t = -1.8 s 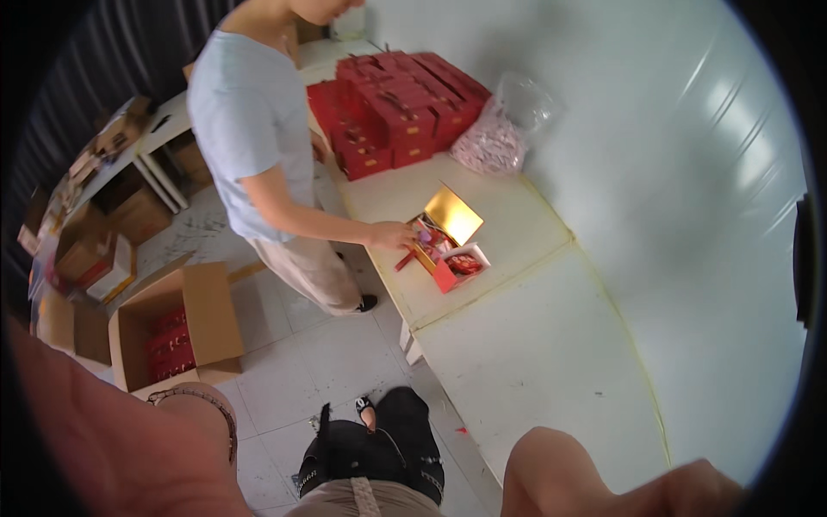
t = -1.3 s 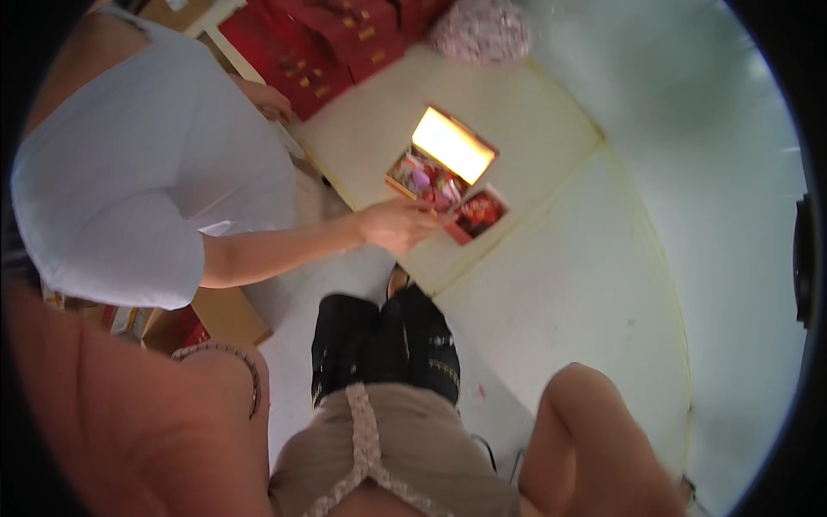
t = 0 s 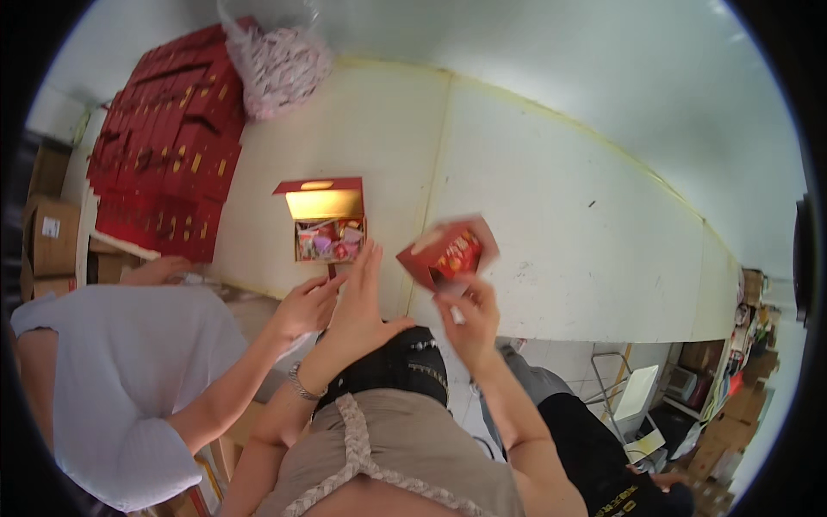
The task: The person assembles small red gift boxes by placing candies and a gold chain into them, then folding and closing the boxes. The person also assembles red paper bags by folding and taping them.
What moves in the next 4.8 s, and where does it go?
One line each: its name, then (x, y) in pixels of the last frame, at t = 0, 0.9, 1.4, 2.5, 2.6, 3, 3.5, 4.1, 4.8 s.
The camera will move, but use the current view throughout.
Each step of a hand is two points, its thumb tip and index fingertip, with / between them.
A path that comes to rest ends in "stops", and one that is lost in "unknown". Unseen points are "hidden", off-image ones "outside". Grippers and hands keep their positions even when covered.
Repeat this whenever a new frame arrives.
red paper gift box with flower emblem: (448, 255) (446, 448) outside (578, 514) (583, 511) (620, 507) (647, 489) (686, 437) (726, 353)
left hand: (411, 321)/(379, 246) (450, 459)/(477, 422) outside (589, 513)/(589, 510) (593, 510)/(592, 509) (630, 504)/(630, 503) (656, 488)/(656, 485) (695, 431)/(695, 430) (731, 349)/(730, 347)
right hand: (442, 297)/(447, 291) (444, 467)/(460, 452) outside outside outside (624, 510)/(619, 512) (651, 489)/(649, 492) (691, 433)/(692, 430) (733, 354)/(734, 352)

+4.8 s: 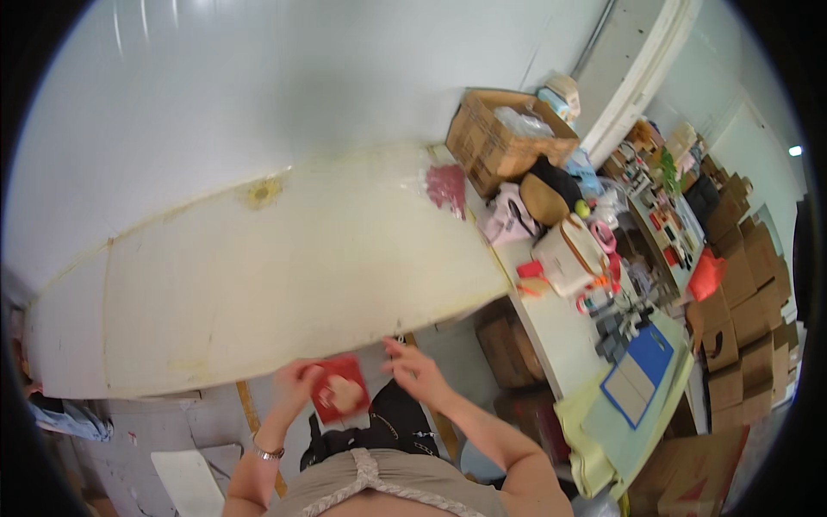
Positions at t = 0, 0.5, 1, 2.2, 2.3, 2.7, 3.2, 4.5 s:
red paper gift box with flower emblem: (339, 389) (285, 283) stops
large clear bag of dark red straps: (443, 187) (443, 187) (441, 199) (432, 218) (427, 212) (424, 208) (429, 221) (419, 254)
dark red strap with flower end: hidden hidden hidden (322, 278) (310, 262) stops
left hand: (319, 373)/(321, 368) (281, 286)/(270, 273) (425, 227)/(425, 223) (416, 241)/(420, 236) (412, 240)/(415, 232) (422, 228)/(422, 213) (442, 274)/(446, 257) (397, 261)/(387, 266)
right hand: (393, 372)/(381, 367) (392, 208)/(387, 207) (452, 241)/(445, 231) (368, 281)/(369, 279) (393, 278)/(393, 279) (433, 244)/(437, 232) (418, 225)/(428, 211) (426, 237)/(422, 226)

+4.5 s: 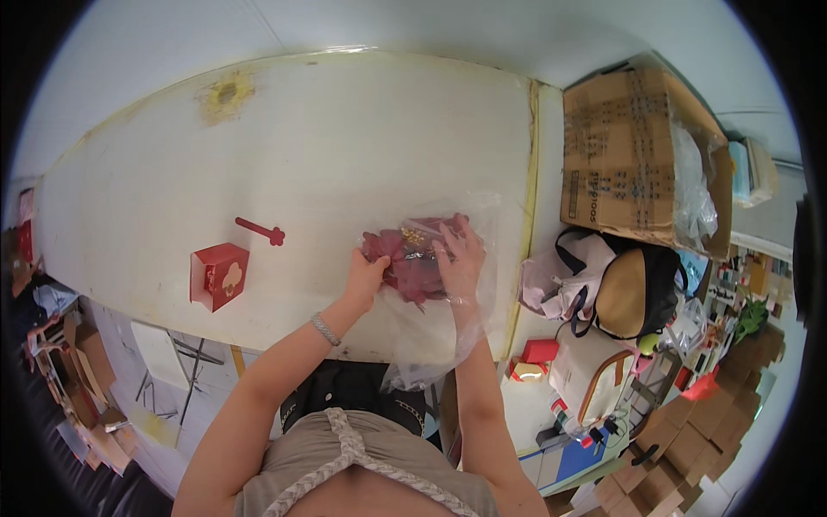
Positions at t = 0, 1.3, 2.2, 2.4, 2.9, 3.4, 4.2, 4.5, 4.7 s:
large clear bag of dark red straps: (420, 265) (415, 206) stops
small clear bag of gold fasteners: (416, 239) (377, 363) (251, 364) (217, 358) (228, 372) (221, 381) (241, 360) (239, 360) (253, 361)
left hand: (387, 258)/(375, 251) (372, 391)/(362, 340) (231, 365)/(246, 347) (226, 359)/(238, 347) (234, 371)/(239, 355) (205, 364)/(213, 361) (228, 345)/(233, 338) (233, 343)/(235, 337) (242, 349)/(246, 342)
right hand: (442, 247)/(446, 226) (394, 367)/(401, 361) (223, 353)/(232, 346) (206, 360)/(211, 348) (251, 369)/(255, 368) (259, 372)/(242, 368) (265, 370)/(264, 364) (265, 370)/(254, 365) (271, 368)/(267, 361)

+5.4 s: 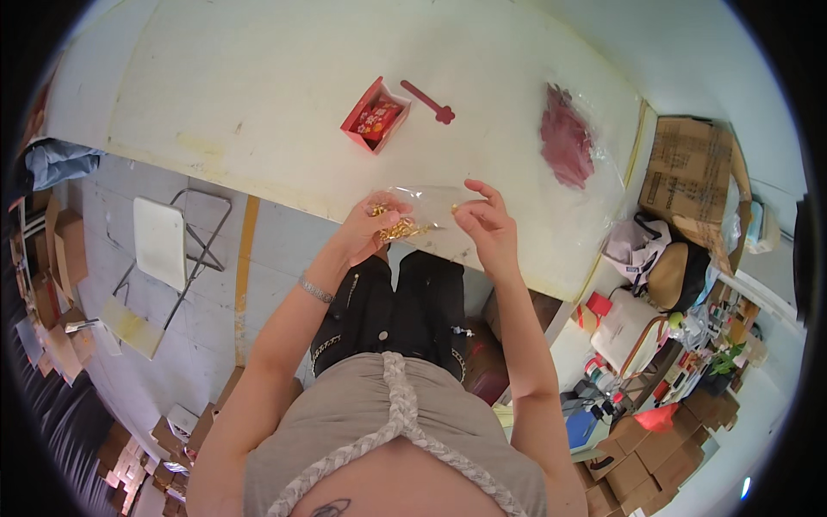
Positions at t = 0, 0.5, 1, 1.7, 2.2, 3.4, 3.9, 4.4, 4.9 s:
red paper gift box with flower emblem: (375, 116) (375, 116) (375, 116) (375, 116) (375, 116) (375, 116) (375, 116) (350, 203) (308, 370)
small clear bag of gold fasteners: (407, 220) (407, 218) (485, 253) (532, 248) (534, 240) (574, 257) (573, 166) stops
left hand: (396, 215)/(398, 201) (394, 218)/(392, 211) (477, 231)/(483, 213) (525, 256)/(541, 214) (543, 276)/(578, 207) (566, 229)/(576, 208) (384, 152)/(334, 137) (372, 262)/(293, 214) (308, 392)/(268, 356)
right hand: (457, 214)/(456, 209) (477, 174)/(469, 173) (520, 230)/(520, 216) (562, 275)/(563, 234) (576, 263)/(583, 223) (597, 261)/(590, 255) (437, 139)/(443, 114) (381, 241)/(408, 181) (323, 396)/(331, 387)

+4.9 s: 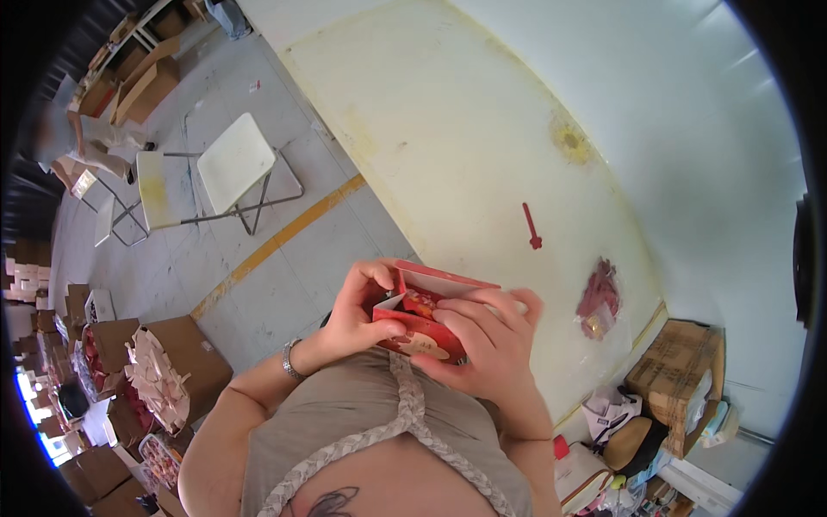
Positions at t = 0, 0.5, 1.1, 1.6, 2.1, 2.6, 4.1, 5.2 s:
red paper gift box with flower emblem: (426, 314) (376, 328) (388, 336) (402, 313) (407, 328) (392, 325) (455, 238) (443, 223)
left hand: (402, 336)/(389, 288) (362, 351)/(356, 312) (374, 316)/(364, 318) (390, 339)/(374, 303) (385, 357)/(361, 325) (386, 367)/(345, 319) (431, 266)/(406, 234) (439, 176)/(428, 190)
right hand: (430, 339)/(455, 329) (390, 362)/(406, 336) (417, 328)/(423, 331) (409, 341)/(442, 304) (429, 363)/(452, 341) (432, 333)/(445, 325) (493, 251)/(496, 229) (485, 208)/(477, 214)

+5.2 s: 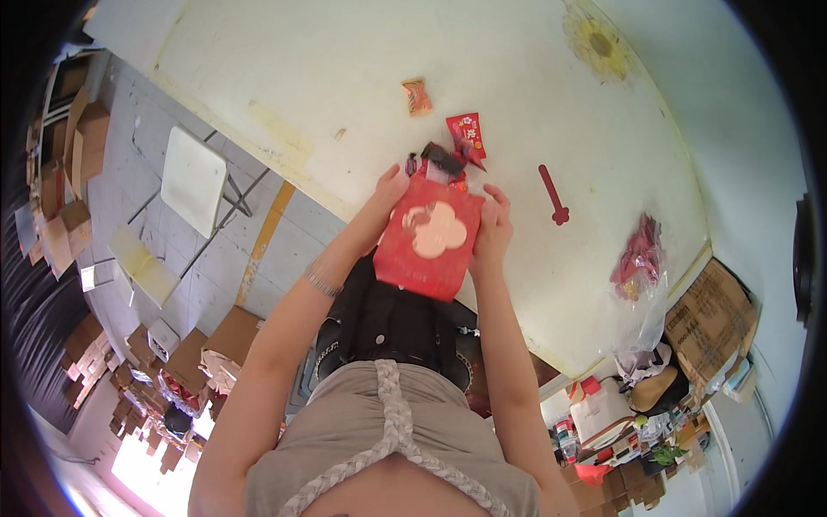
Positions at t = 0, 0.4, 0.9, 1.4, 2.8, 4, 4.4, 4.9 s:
red paper gift box with flower emblem: (429, 237) (391, 300) (330, 285) (307, 277) (310, 272) (395, 248) (380, 258) (392, 252)
red candy packet with white lettering: (465, 131) (465, 131) (465, 131) (465, 131) (454, 157) outside stops
dark brown wrapped candy: (442, 159) (448, 83) stops
dark red and blue candy packet: (469, 154) (496, 126) stops
pink candy packet: hidden (433, 150) (433, 150) (421, 188) (413, 189) stops
purple twist-wrapped candy: (411, 164) (394, 162) stops
red rectangular candy packet: hidden (422, 185) (420, 180) (419, 211) (433, 218) (421, 267) (434, 280) hidden
red and gold candy packet: hidden (472, 169) (472, 169) (472, 169) hidden hidden (449, 291) hidden
left hand: (403, 176)/(400, 170) (384, 270)/(399, 242) (303, 267)/(316, 245) (279, 257)/(291, 241) (282, 256)/(292, 241) (389, 287)/(385, 264) (416, 287)/(421, 258) (413, 282)/(421, 268)
right hand: (482, 198)/(473, 200) (441, 266)/(445, 263) (408, 192)/(415, 160) (422, 202)/(433, 176) (467, 161)/(463, 141) (423, 270)/(435, 252) (413, 274)/(415, 263) (424, 266)/(434, 258)

